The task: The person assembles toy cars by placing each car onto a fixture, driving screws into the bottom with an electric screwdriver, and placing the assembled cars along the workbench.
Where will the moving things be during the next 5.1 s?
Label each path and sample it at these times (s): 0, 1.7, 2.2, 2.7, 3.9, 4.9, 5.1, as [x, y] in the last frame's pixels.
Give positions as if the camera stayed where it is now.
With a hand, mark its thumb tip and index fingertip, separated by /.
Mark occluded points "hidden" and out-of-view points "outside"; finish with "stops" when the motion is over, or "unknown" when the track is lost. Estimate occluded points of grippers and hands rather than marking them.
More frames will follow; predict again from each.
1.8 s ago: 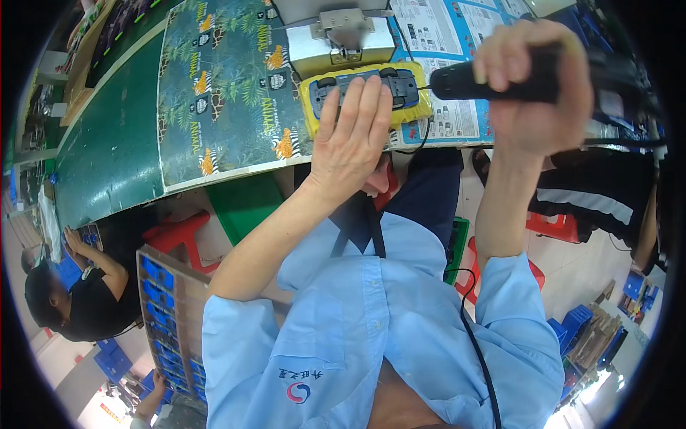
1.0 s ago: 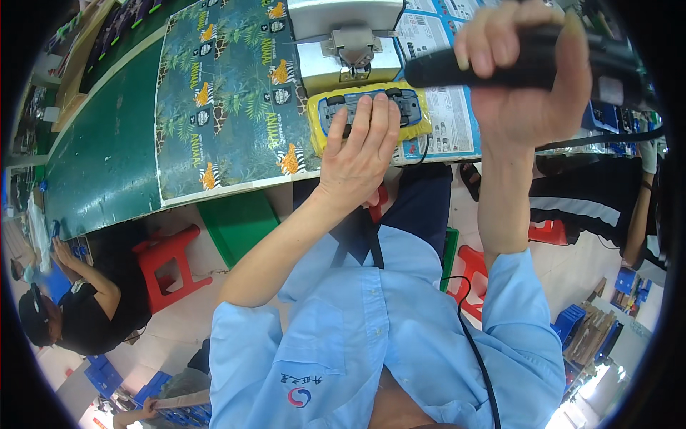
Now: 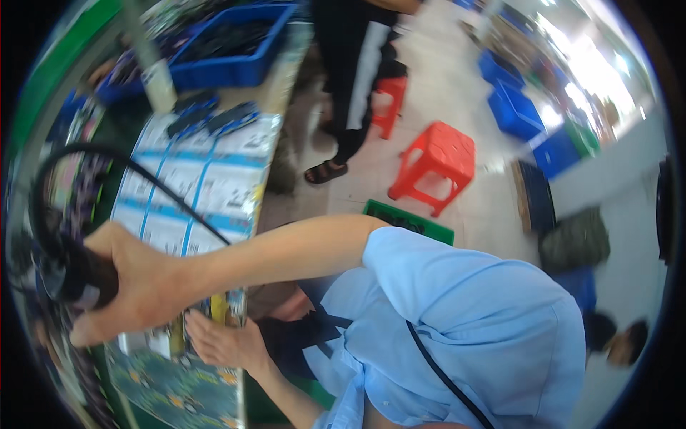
black electric screwdriver: [80, 277] hidden hidden [131, 242] [121, 324] [119, 332] [116, 329]
blue toy car: [199, 320] [200, 293] [195, 302] [202, 307] [199, 351] [198, 328] [199, 334]
left hand: [226, 311]/[192, 311] [234, 286]/[203, 290] [239, 298]/[195, 300] [233, 304]/[199, 303] [231, 335]/[189, 335] [226, 328]/[196, 319] [228, 331]/[196, 325]

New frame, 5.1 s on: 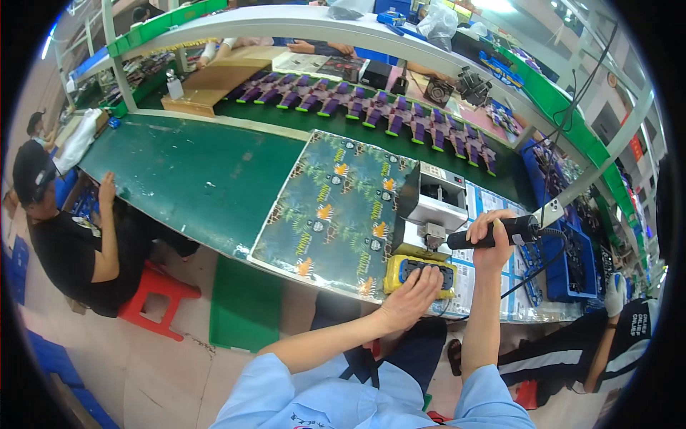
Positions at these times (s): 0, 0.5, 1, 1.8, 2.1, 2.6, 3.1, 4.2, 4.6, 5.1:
black electric screwdriver: [493, 233] [504, 236] [489, 233] [463, 244] [450, 247] [456, 256] [479, 262] [515, 283] [509, 288] [525, 270]
blue toy car: [426, 275] [429, 281] [429, 275] [427, 271] [416, 270] [434, 272] [430, 276] [430, 276] [387, 252] [353, 237]
left hand: [427, 300]/[438, 276] [429, 303]/[443, 280] [431, 297]/[441, 276] [432, 294]/[441, 276] [432, 296]/[440, 281] [443, 296]/[446, 289] [432, 301]/[442, 280] [425, 287]/[421, 259] [382, 264]/[385, 236] [350, 257]/[353, 227]
right hand: [495, 225]/[493, 222] [519, 216]/[509, 221] [520, 205]/[495, 205] [503, 217]/[466, 221] [474, 228]/[450, 231] [494, 257]/[482, 248] [526, 267]/[494, 251] [516, 273]/[512, 270] [523, 277]/[521, 273] [528, 260]/[522, 258]

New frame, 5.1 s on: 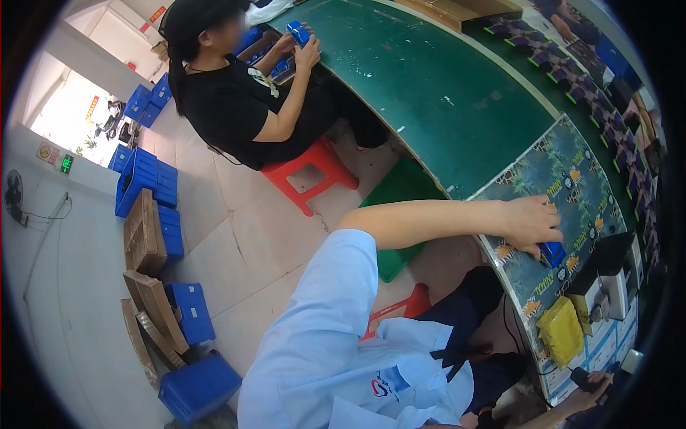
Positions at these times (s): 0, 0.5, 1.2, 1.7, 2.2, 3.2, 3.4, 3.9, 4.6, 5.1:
black electric screwdriver: [598, 386] [599, 381] [596, 382] [598, 383] [585, 392] hidden hidden outside [612, 377] [612, 340]
blue toy car: [549, 245] [489, 136] hidden hidden hidden hidden hidden hidden hidden hidden
blue toy car: hidden hidden hidden hidden hidden [581, 405] [577, 408] [571, 336] [564, 325] [565, 328]
left hand: [535, 260]/[555, 235] [471, 137]/[485, 119] [463, 134]/[443, 108] [457, 130]/[445, 115] [440, 124]/[447, 124] [576, 400]/[586, 405] [576, 404]/[585, 405] [558, 335]/[577, 332] [546, 343]/[569, 337] [549, 346]/[570, 340]

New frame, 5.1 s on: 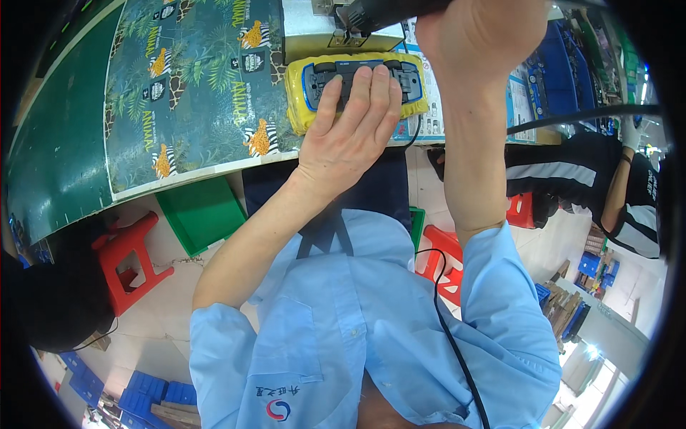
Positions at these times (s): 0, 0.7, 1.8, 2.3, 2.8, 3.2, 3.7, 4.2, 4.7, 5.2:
black electric screwdriver: [413, 9] [536, 73] [532, 37] outside [429, 29] [339, 41] [375, 37] [462, 23] [542, 104] [526, 104]
blue toy car: [361, 84] [388, 89] [349, 86] [347, 83] [329, 90] [308, 88] [316, 88] [338, 93] [439, 112] [238, 64]
left hand: [373, 120]/[388, 84] [370, 117]/[383, 88] [376, 118]/[390, 87] [375, 121]/[386, 89] [386, 120]/[391, 89] [386, 128]/[390, 102] [399, 125]/[398, 111] [381, 120]/[390, 94] [372, 105]/[376, 46] [200, 99]/[207, 18]

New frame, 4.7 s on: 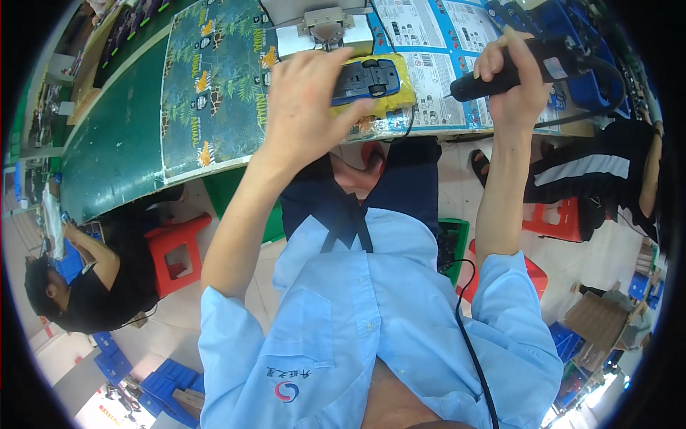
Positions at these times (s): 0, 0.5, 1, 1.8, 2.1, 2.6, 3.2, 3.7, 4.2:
black electric screwdriver: [520, 70] [511, 78] [512, 80] [609, 158] [614, 164] [600, 174] [561, 118] outside [288, 2]
blue toy car: [352, 83] [233, 79] [108, 131] stops
blue toy car: hidden hidden hidden [507, 31] [508, 40] [501, 38] [358, 81] [352, 88] [346, 89]
left hand: [362, 102]/[351, 51] [225, 105]/[222, 50] [133, 164]/[108, 158] [491, 24]/[501, 11] [499, 44]/[511, 25] [494, 50]/[503, 27] [353, 108]/[364, 78] [362, 118]/[365, 81] [364, 122]/[365, 87]
right hand: [515, 45]/[504, 49] [510, 52]/[504, 50] [533, 58]/[517, 55] [625, 156]/[608, 140] [636, 161]/[617, 145] [624, 179]/[608, 158] [600, 114]/[567, 97] outside outside

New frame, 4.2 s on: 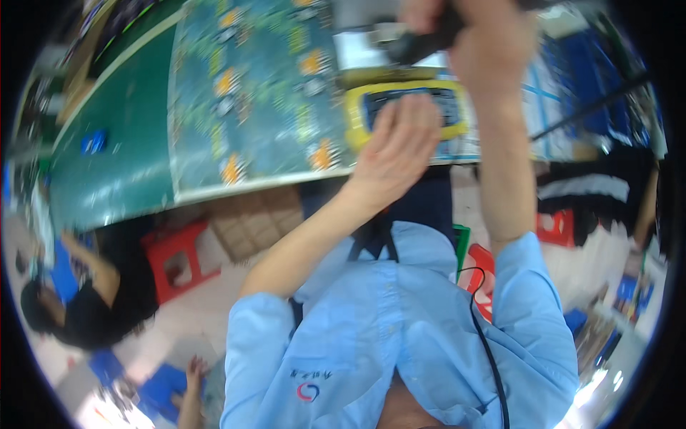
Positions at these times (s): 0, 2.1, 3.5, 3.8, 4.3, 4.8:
black electric screwdriver: [450, 27] hidden [487, 77] [486, 59] [523, 11] [490, 60]
blue toy car: [411, 108] [417, 102] [424, 105] [424, 105] [421, 106] [420, 109]
left hand: [423, 146]/[432, 111] [436, 132]/[438, 107] [437, 143]/[441, 116] stops

